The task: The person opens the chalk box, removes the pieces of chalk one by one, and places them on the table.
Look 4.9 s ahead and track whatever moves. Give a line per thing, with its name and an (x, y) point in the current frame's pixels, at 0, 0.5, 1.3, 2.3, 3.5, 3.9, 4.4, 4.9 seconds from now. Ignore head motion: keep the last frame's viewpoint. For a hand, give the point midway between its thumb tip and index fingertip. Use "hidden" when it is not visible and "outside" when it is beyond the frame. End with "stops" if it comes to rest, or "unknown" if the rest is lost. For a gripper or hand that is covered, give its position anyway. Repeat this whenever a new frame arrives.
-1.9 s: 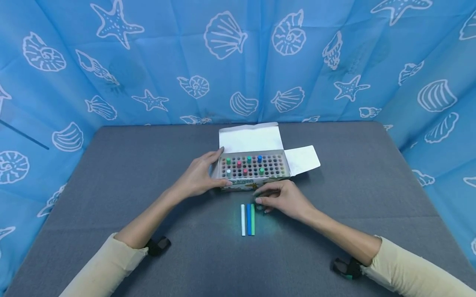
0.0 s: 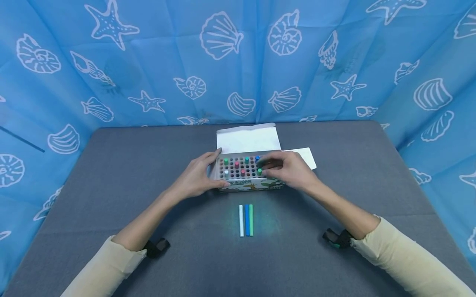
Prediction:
green chalk stick: (260, 172) (260, 171) (260, 168) (262, 162) (262, 201) (258, 212) (256, 219) (255, 219)
right hand: (265, 168) (263, 173) (263, 168) (267, 156) (266, 188) (261, 200) (261, 205) (263, 204)

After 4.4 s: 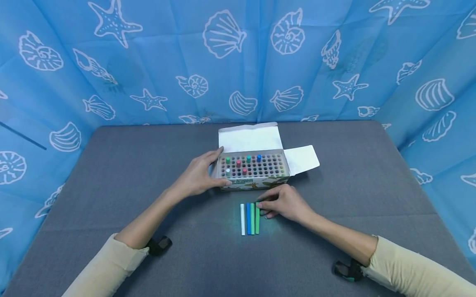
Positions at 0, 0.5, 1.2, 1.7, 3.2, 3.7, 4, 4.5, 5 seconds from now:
blue chalk stick: (259, 158) (259, 158) (259, 158) (259, 158) (259, 157) (260, 155) (261, 152) (267, 156) (270, 176)
right hand: (262, 204) (264, 203) (268, 184) (269, 164) (262, 159) (263, 153) (265, 146) (273, 144) (274, 164)

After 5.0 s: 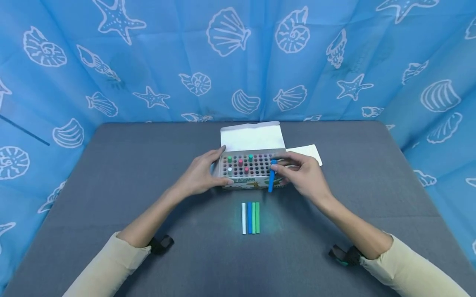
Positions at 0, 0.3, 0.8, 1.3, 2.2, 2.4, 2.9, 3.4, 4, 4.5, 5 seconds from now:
blue chalk stick: (272, 176) (270, 190) (266, 209) (264, 215) stops
right hand: (276, 164) (274, 177) (270, 196) (269, 202) (270, 202) (271, 200) (267, 187) (264, 165) (259, 156) (255, 160) (257, 156)

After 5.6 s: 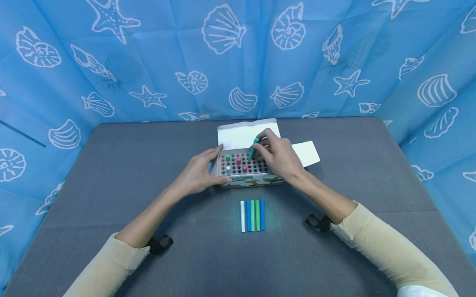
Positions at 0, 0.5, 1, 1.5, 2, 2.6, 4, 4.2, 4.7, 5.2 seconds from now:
teal chalk stick: (254, 148) (261, 156) (268, 173) (274, 198) (270, 209) (267, 213) stops
right hand: (259, 144) (265, 147) (272, 163) (277, 188) (274, 199) (272, 202) (264, 173) (260, 167) (251, 165) (248, 171)

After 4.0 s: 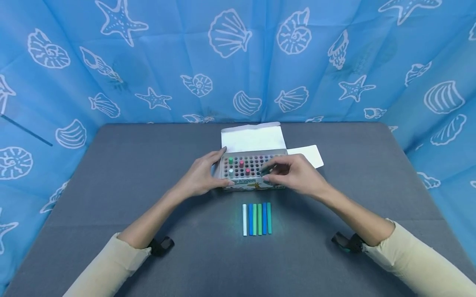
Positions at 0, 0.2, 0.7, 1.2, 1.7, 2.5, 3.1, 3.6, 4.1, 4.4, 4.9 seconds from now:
pinkish-red chalk stick: (248, 172) (248, 172) (248, 172) (248, 171) (249, 169) (251, 162) (267, 168) (277, 189) (278, 205) (278, 212) (277, 216)
right hand: (268, 176) (263, 170) (254, 168) (252, 173) (252, 170) (255, 154) (270, 158) (280, 179) (280, 194) (280, 200) (280, 204)

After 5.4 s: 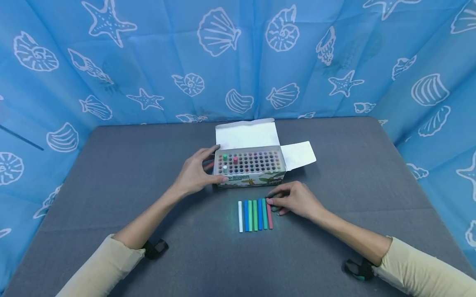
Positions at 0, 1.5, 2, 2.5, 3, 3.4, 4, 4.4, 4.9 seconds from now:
pinkish-red chalk stick: (236, 160) (236, 160) (235, 160) (235, 160) (236, 156) (239, 150) (249, 162) (261, 179) (270, 199)
right hand: (272, 199) (247, 158) (240, 160) (239, 160) (240, 155) (245, 144) (257, 153) (266, 169) (273, 187)

